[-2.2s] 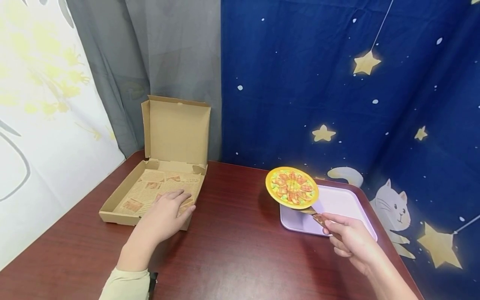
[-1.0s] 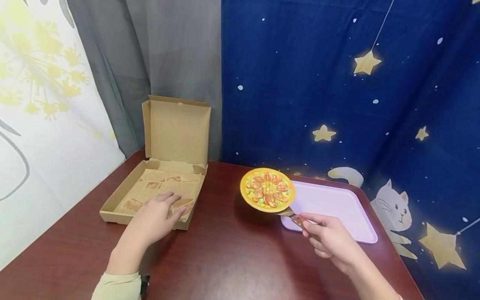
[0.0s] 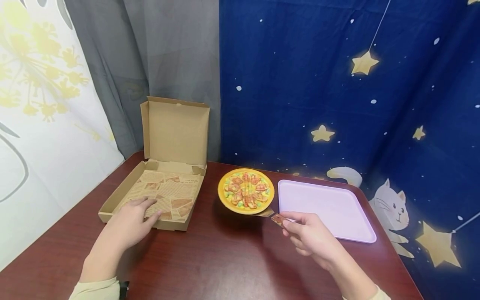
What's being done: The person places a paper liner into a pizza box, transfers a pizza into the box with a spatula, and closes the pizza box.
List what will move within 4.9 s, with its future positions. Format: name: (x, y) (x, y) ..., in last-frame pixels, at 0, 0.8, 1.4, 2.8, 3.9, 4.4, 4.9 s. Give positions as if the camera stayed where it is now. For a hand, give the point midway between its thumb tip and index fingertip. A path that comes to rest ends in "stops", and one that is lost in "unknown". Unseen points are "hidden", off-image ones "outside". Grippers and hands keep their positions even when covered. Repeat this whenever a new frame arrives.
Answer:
toy pizza: (246, 191) (229, 192) (211, 183) (177, 180) (162, 183) (157, 186) (156, 188)
metal spatula with wooden handle: (268, 214) (252, 213) (233, 202) (197, 194) hidden hidden hidden
left hand: (153, 207) (139, 206) (145, 209) (160, 213) (158, 215) stops
right hand: (275, 220) (258, 217) (239, 205) (200, 194) (184, 190) (177, 187) (170, 184)

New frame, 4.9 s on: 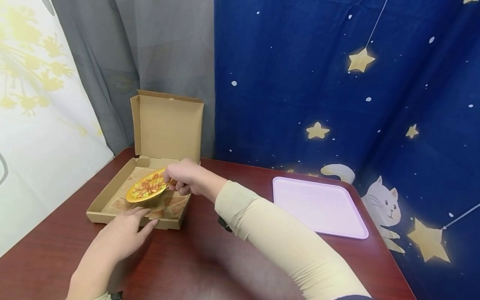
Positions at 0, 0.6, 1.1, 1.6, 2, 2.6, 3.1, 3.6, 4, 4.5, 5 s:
metal spatula with wooden handle: hidden (166, 191) (176, 195) (197, 200) (205, 197) (220, 198) (257, 192) (282, 193) (292, 196) (295, 208) (296, 210)
left hand: (149, 216) (149, 215) (154, 216) (156, 214) (158, 215) (174, 211) (186, 201) (186, 191) (189, 195) (187, 199) (190, 199)
right hand: (163, 182) (178, 178) (189, 187) (209, 197) (218, 202) (232, 214) (262, 210) (286, 212) (297, 215) (299, 222) (301, 223)

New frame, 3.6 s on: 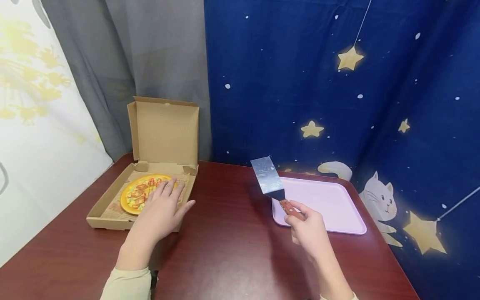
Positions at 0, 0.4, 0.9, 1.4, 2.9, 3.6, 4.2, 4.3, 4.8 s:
metal spatula with wooden handle: (275, 191) (286, 194) (290, 205) (291, 207) (291, 214) stops
left hand: (183, 193) (187, 196) (185, 200) (188, 200) (185, 202) (180, 204) (166, 206) (165, 208) (154, 209)
right hand: (282, 209) (293, 212) (295, 219) (297, 220) (293, 226) (296, 224) (284, 215) (276, 217) (226, 233)

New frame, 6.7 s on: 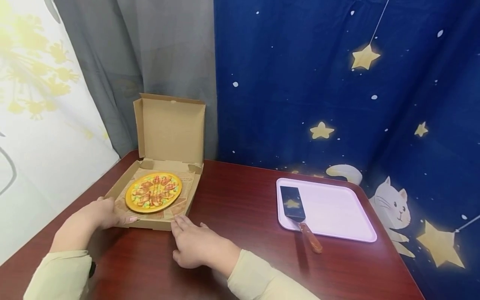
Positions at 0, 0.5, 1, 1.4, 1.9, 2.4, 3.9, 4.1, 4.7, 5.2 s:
toy pizza: (154, 193) (154, 193) (155, 194) (159, 194) (163, 195) (166, 196) (179, 198) (181, 199) (185, 201) (188, 200)
cardboard pizza box: (163, 172) (163, 171) (163, 172) (168, 173) (171, 173) (174, 174) (188, 177) (190, 177) (194, 178) (197, 178)
right hand: (166, 238) (168, 236) (166, 243) (171, 245) (177, 247) (183, 247) (202, 255) (204, 256) (210, 256) (214, 257)

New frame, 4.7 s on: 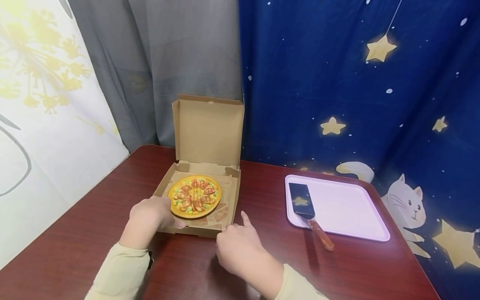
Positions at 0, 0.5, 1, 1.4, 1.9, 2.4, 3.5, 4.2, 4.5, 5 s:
toy pizza: (194, 197) (197, 196) (201, 198) (204, 198) stops
cardboard pizza box: (203, 174) (207, 174) (210, 175) (212, 176) stops
left hand: (171, 218) (174, 220) (179, 222) (182, 222) (184, 222) (187, 222) (186, 223) (181, 180) (179, 172) (173, 191)
right hand: (219, 252) (224, 253) (227, 253) (231, 254) (233, 253) (234, 253) (233, 247) (236, 217) (237, 193) (237, 223)

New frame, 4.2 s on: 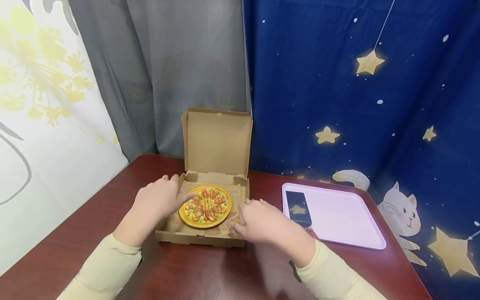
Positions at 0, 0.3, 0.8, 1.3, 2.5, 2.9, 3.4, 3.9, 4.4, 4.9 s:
toy pizza: (205, 207) (205, 207) (205, 207) (205, 207) (216, 212) (217, 214) (221, 221) (227, 223) (236, 227) (235, 227)
cardboard pizza box: (212, 184) (212, 184) (212, 184) (212, 184) (222, 188) (223, 190) (229, 195) (235, 197) (243, 200) (242, 200)
left hand: (181, 188) (179, 180) (173, 198) (173, 201) (176, 215) (176, 218) (179, 222) (185, 225) (196, 231) (193, 227)
right hand: (233, 223) (235, 200) (235, 229) (238, 242) (246, 250) (247, 255) (250, 267) (256, 273) (265, 279) (266, 277)

